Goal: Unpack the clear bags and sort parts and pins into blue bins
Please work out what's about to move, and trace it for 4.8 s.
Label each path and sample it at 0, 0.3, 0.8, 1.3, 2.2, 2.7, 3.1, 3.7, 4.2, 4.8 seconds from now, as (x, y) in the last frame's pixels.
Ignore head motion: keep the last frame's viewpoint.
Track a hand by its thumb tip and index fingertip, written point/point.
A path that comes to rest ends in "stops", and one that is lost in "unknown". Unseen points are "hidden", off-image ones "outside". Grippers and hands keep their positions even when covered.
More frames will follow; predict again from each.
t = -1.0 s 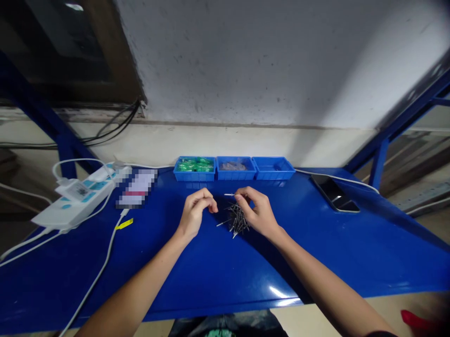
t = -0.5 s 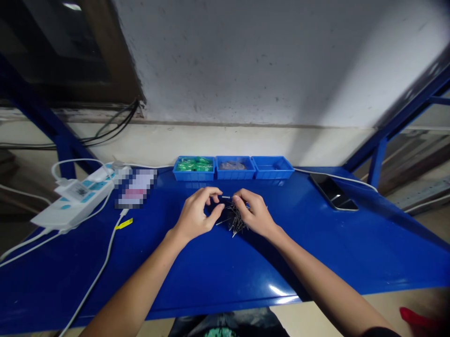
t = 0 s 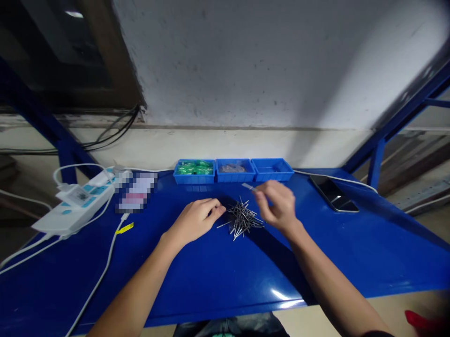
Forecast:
thin metal pin: (249, 187) (258, 179) (269, 169) stops
thin metal pin: (223, 225) (227, 225) (226, 220) (229, 208) stops
left hand: (223, 209)/(221, 213) (223, 224)/(221, 226) (219, 217)/(219, 222) (223, 208)/(226, 210) (226, 206)/(223, 214) (225, 208)/(226, 205) (222, 204)/(222, 209) (226, 207)/(226, 205) stops
right hand: (255, 191)/(252, 195) (270, 180)/(277, 173) (232, 207)/(229, 202) (234, 207)/(232, 210) (233, 208)/(231, 211) (239, 202)/(238, 208) (234, 206)/(234, 207) (239, 205)/(240, 210) (238, 205)/(239, 212) (242, 205)/(232, 207)

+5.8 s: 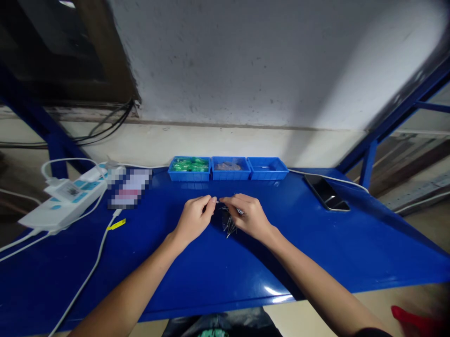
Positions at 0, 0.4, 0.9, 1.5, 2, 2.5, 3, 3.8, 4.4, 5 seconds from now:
thin metal pin: (219, 201) (221, 202) (275, 152) hidden hidden hidden hidden hidden hidden hidden
left hand: (215, 199)/(210, 214) (216, 200)/(211, 215) (219, 211)/(219, 207) (213, 208)/(215, 210) (213, 198)/(213, 207) (215, 204)/(213, 212) (214, 207)/(213, 212) (219, 204)/(219, 205) (219, 203)/(222, 200) (220, 205)/(221, 208)
right hand: (231, 205)/(218, 204) (228, 205)/(221, 202) (280, 168)/(285, 163) (234, 196)/(233, 195) (227, 211)/(227, 206) (230, 205)/(229, 206) (228, 206)/(226, 207) (231, 202)/(230, 208) (230, 202)/(229, 207) (227, 209)/(233, 216)

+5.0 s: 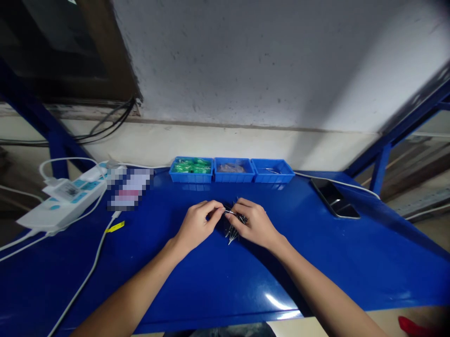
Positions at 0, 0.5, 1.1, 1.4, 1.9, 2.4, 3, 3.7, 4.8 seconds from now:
left hand: (222, 210)/(223, 213) (222, 213)/(224, 219) (215, 202)/(215, 212) (216, 202)/(215, 215) (215, 201)/(219, 208) (217, 201)/(222, 204) (219, 202)/(226, 200) (217, 202)/(223, 205) (217, 202)/(222, 193)
right hand: (229, 215)/(235, 222) (227, 221)/(231, 229) (234, 210)/(228, 212) (227, 213)/(226, 219) (225, 216)/(226, 225) (228, 211)/(230, 223) (229, 214)/(231, 228) (229, 219)/(230, 229) (231, 207)/(234, 220)

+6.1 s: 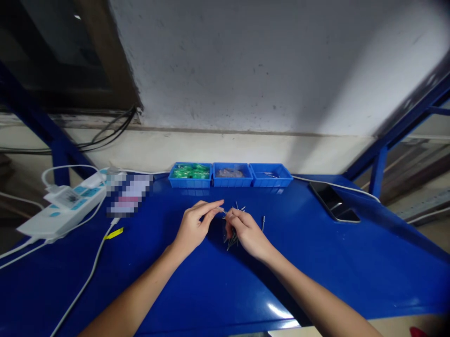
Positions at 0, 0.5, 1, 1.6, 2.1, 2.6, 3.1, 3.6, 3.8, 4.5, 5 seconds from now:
thin metal pin: (224, 212) (224, 212) (224, 207) (232, 211) (231, 216) (235, 219) hidden hidden hidden (232, 214) (224, 210)
left hand: (217, 208)/(224, 200) (215, 208)/(222, 206) (216, 207)/(218, 207) (221, 212)/(229, 214) (224, 218)/(230, 217) (225, 226)/(239, 224) (231, 233)/(240, 237) (232, 232)/(241, 233) (233, 231)/(239, 237) (224, 220)/(231, 215) (216, 210)/(217, 218)
right hand: (227, 213)/(231, 231) (229, 218)/(232, 226) (227, 213)/(227, 217) (239, 205)/(241, 223) (237, 206)/(240, 225) (235, 210)/(240, 225) (233, 212)/(240, 225) (233, 217)/(238, 225) (233, 218)/(236, 226) (234, 202)/(240, 218) (232, 212)/(228, 215)

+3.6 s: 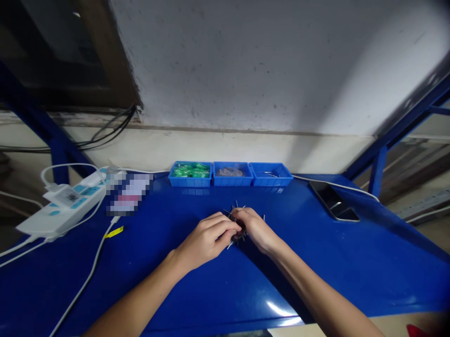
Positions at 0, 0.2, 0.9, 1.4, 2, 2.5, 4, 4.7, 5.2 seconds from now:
thin metal pin: hidden hidden (232, 213) (224, 209) (302, 167) hidden hidden hidden hidden
left hand: (232, 230)/(241, 232) (233, 229)/(239, 235) (224, 219)/(231, 214) (216, 209)/(217, 217) (214, 216)/(222, 219) (227, 227)/(227, 219) (221, 214)/(225, 216) (216, 212)/(217, 222) (216, 216)/(216, 225)
right hand: (233, 215)/(238, 224) (232, 217)/(236, 224) (234, 201)/(240, 217) (232, 210)/(228, 214) (310, 172)/(304, 170) (236, 207)/(235, 204) (232, 219)/(231, 224) (226, 218)/(223, 219) (224, 213)/(232, 229)

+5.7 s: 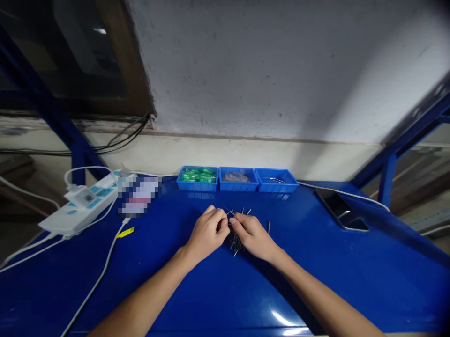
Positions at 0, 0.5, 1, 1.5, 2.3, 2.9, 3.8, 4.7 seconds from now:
left hand: (223, 220)/(223, 228) (225, 216)/(224, 226) (228, 218)/(229, 223) (226, 215)/(226, 216) (227, 216)/(227, 222) (224, 215)/(226, 216) (224, 212)/(221, 223) (228, 211)/(227, 228)
right hand: (230, 219)/(240, 233) (232, 219)/(233, 226) (234, 218)/(233, 223) (236, 213)/(235, 222) (236, 211)/(240, 223) (272, 198)/(273, 197) (233, 218)/(236, 225) (242, 219)/(244, 223)

